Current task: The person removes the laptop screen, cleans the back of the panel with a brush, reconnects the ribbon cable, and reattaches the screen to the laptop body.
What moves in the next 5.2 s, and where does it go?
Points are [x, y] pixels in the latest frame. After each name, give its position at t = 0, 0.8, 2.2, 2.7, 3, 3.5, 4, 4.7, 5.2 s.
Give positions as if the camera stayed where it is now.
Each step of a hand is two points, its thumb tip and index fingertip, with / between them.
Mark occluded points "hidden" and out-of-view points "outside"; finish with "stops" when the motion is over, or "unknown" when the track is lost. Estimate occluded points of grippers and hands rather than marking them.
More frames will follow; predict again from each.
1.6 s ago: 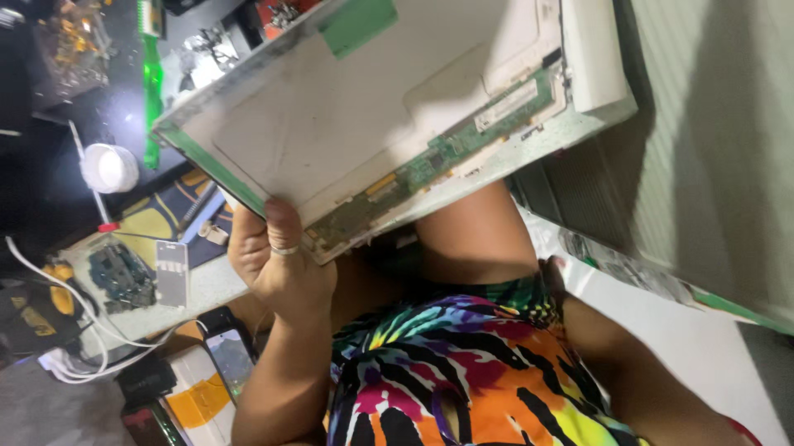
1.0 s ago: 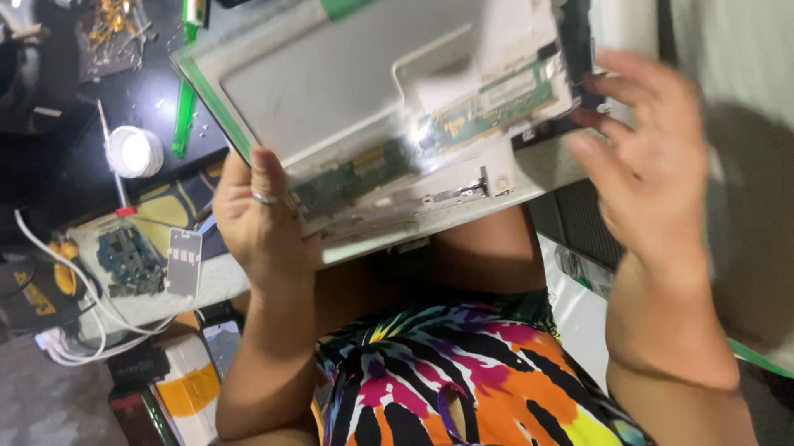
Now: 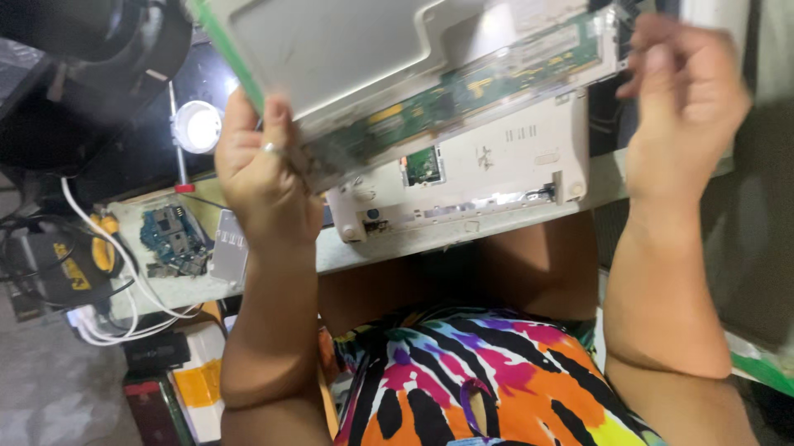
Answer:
laptop LCD screen panel: [403, 50] [399, 95] [489, 25] [501, 32] [497, 47] [331, 40] [324, 66] [356, 58] [358, 40]
white laptop body: [462, 167] [467, 185] [475, 167] [484, 175] [488, 193] [471, 219] [466, 229] [467, 228] [464, 214]
left hand: [271, 105]/[276, 73] [292, 147]/[292, 118] [224, 15]/[262, 32] [239, 6]/[276, 19] [246, 17]/[278, 27] outside [238, 23]/[251, 40] [275, 36]/[274, 30] [263, 17]/outside
right hand: [636, 57]/[637, 38] [553, 138]/[580, 90] [578, 178]/[630, 126] [585, 192]/[636, 150] [600, 202]/[657, 167] [631, 299]/[635, 292] [610, 322]/[598, 319] [637, 326]/[596, 319] outside

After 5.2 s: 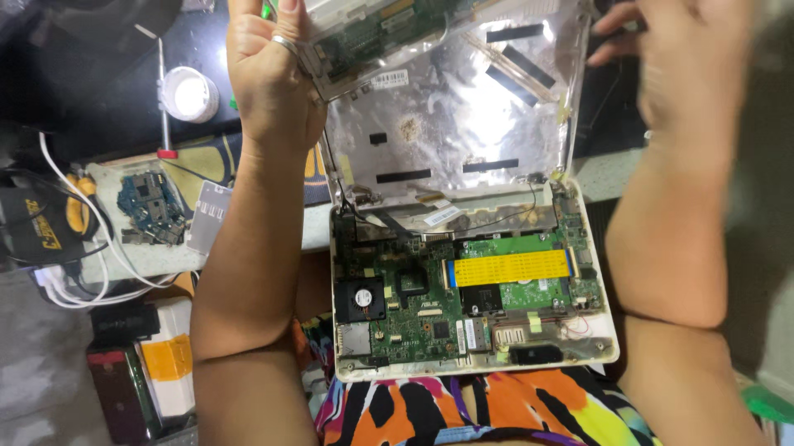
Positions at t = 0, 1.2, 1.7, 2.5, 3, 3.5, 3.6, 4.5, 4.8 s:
laptop LCD screen panel: [378, 27] outside outside outside outside outside outside outside outside
left hand: outside outside [266, 11]/outside [270, 8]/outside [269, 9]/outside [280, 3]/outside [277, 2]/outside outside [313, 21]/outside
right hand: outside outside [511, 45]/[548, 3] [512, 39]/[536, 12] [507, 41]/[528, 22] outside outside outside outside

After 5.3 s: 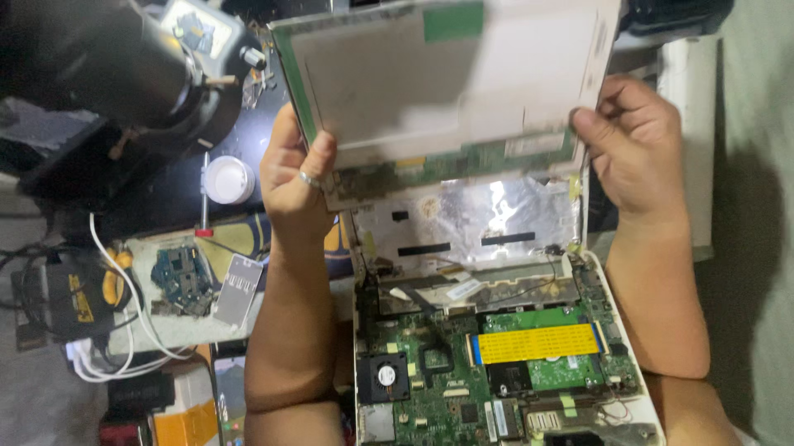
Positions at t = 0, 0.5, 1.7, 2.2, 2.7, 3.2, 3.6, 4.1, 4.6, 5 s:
laptop LCD screen panel: [449, 97] [474, 138] [489, 127] [493, 123] [497, 140] stops
left hand: [325, 144]/[323, 101] [418, 199]/[388, 163] [429, 226]/[417, 233] [388, 202]/[383, 211] [376, 215]/[384, 216] [378, 211]/[385, 213] [380, 214]/[368, 235] [384, 215]/[367, 240] [382, 217]/[370, 234] [380, 219]/[372, 227]
right hand: [575, 111]/[575, 94] [574, 116]/[607, 53] [605, 112]/[615, 53] [605, 107]/[610, 62] [600, 110]/[616, 54] [604, 118]/[625, 63] [607, 116]/[624, 54] [603, 111]/[624, 54] [604, 113]/[623, 56] [603, 110]/[611, 67]

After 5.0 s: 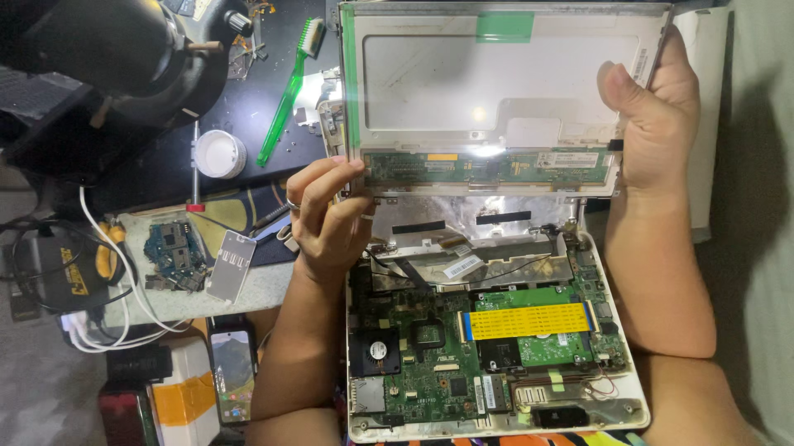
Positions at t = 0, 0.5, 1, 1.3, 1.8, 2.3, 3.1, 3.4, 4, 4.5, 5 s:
laptop LCD screen panel: [499, 103] [564, 134] [487, 69] [491, 73] [451, 79] [501, 129] [516, 113] [528, 136] [512, 76] [481, 118] [459, 155]
left hand: [374, 187]/[365, 195] [380, 203]/[384, 189] [373, 145]/[373, 143] [384, 143]/[379, 119] [360, 127]/[349, 109] [402, 193]/[409, 184] [456, 178]/[448, 133] [482, 80]/[469, 58] [427, 113]/[413, 71] [379, 188]/[329, 107] [354, 203]/[328, 155]
right hand: [612, 69]/[624, 22] [606, 78]/[601, 16] [566, 108]/[575, 69] [582, 96]/[595, 62] [632, 72]/[611, 20] [638, 94]/[629, 73] [644, 101]/[624, 40] [664, 99]/[633, 41] [602, 114]/outside [618, 66]/[642, 13] [568, 88]/[588, 82]

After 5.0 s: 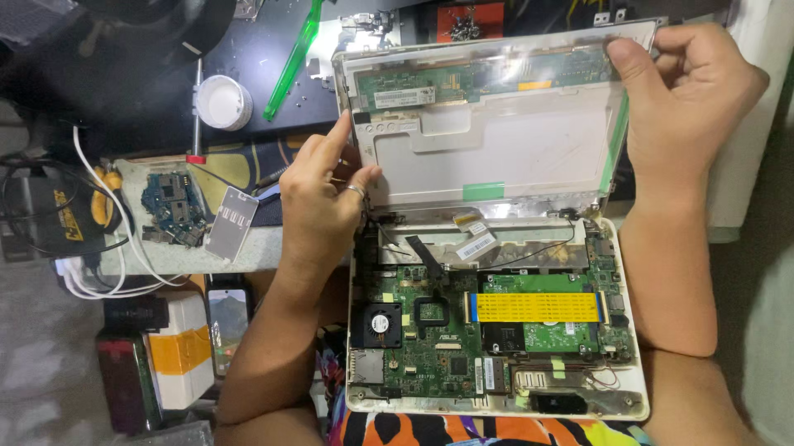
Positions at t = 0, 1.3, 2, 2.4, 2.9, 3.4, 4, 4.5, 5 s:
grey display ribbon cable: [468, 248] [463, 235] [437, 166] [432, 131] [434, 116] [437, 114] [475, 154] [469, 168] [469, 172]
left hand: [372, 168]/[348, 114] [425, 286]/[421, 240] [362, 173]/[368, 167] [363, 137]/[368, 118] [375, 142]/[362, 102] [378, 139]/[367, 105] [386, 181]/[392, 150] [380, 195]/[381, 189] [360, 178]/[352, 138]
right hand: [618, 57]/[641, 52] [528, 117]/[537, 99] [487, 228]/[482, 192] [478, 165]/[476, 143] [479, 137]/[476, 123] [480, 137]/[477, 124] [499, 124]/[493, 111] [495, 134]/[509, 121] [493, 142]/[514, 124]

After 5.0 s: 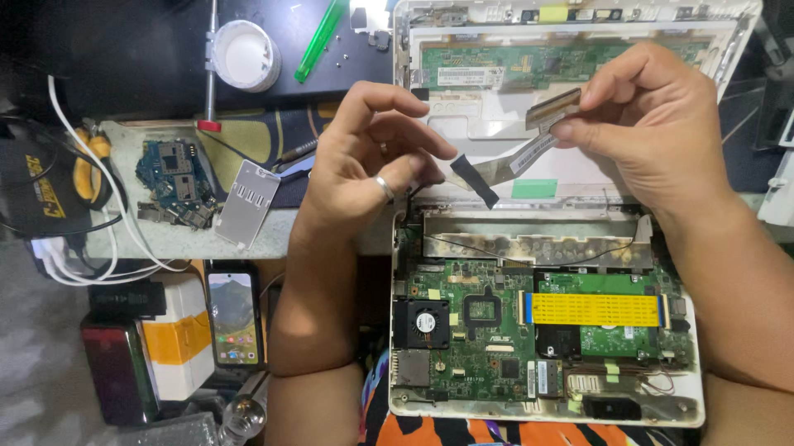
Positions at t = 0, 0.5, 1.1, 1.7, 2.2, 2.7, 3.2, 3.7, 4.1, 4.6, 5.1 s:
grey display ribbon cable: [516, 161] [511, 163] [492, 151] [498, 156] [507, 137] [511, 121] [508, 113] stops
left hand: [416, 163]/[415, 115] [440, 205]/[450, 162] [441, 169]/[439, 154] [452, 160]/[463, 143] [479, 171]/[485, 154] [477, 157]/[496, 132] [468, 152]/[471, 140] [476, 136]/[492, 111] [485, 129]/[505, 103] [485, 134]/[495, 115] [486, 140]/[494, 114]
right hand: [563, 129]/[595, 110] [556, 144]/[577, 95] [544, 125]/[547, 107] [537, 124]/[536, 111] [535, 119]/[537, 108] [555, 96]/[547, 33] [542, 74]/[539, 40] [539, 77]/[544, 55] [555, 75]/[553, 56] [541, 119]/[558, 63] [533, 109]/[542, 53]

